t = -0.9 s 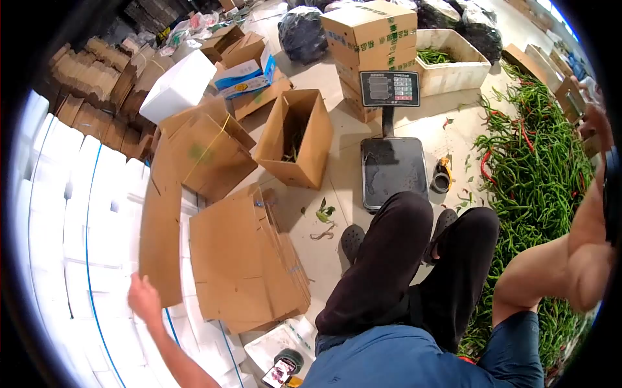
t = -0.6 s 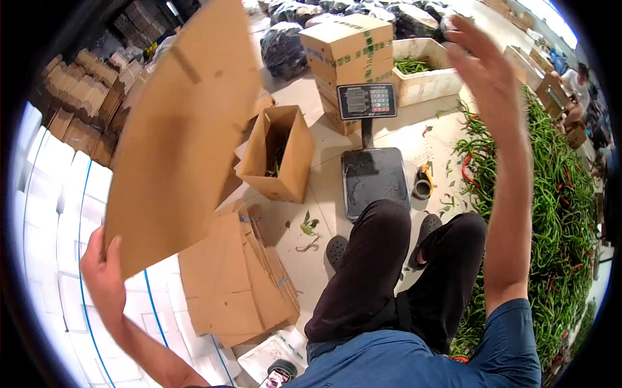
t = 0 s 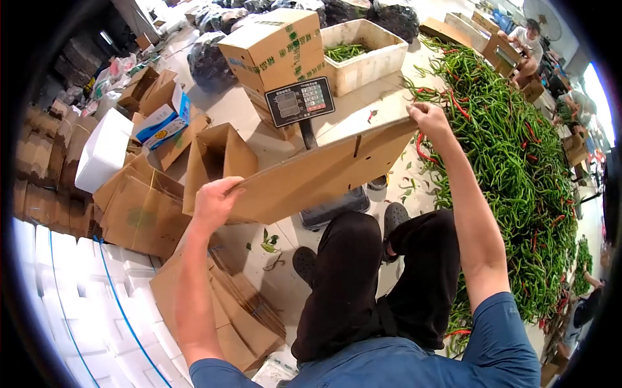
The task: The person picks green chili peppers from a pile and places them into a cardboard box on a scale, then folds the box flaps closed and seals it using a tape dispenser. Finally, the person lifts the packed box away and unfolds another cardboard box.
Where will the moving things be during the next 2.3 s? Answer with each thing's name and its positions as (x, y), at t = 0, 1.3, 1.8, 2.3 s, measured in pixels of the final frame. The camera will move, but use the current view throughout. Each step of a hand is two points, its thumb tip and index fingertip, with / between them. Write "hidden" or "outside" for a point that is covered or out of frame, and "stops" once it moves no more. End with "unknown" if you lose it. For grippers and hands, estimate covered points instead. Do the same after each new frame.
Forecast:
plain brown cardboard box: (321, 175) (312, 164) (330, 162) (336, 173)
left hand: (242, 192)/(241, 182) (238, 134)/(235, 127) (260, 135)/(256, 130) (290, 148)/(295, 129)
right hand: (407, 107)/(411, 108) (365, 108)/(362, 107) (361, 113)/(374, 98) (368, 148)/(385, 116)

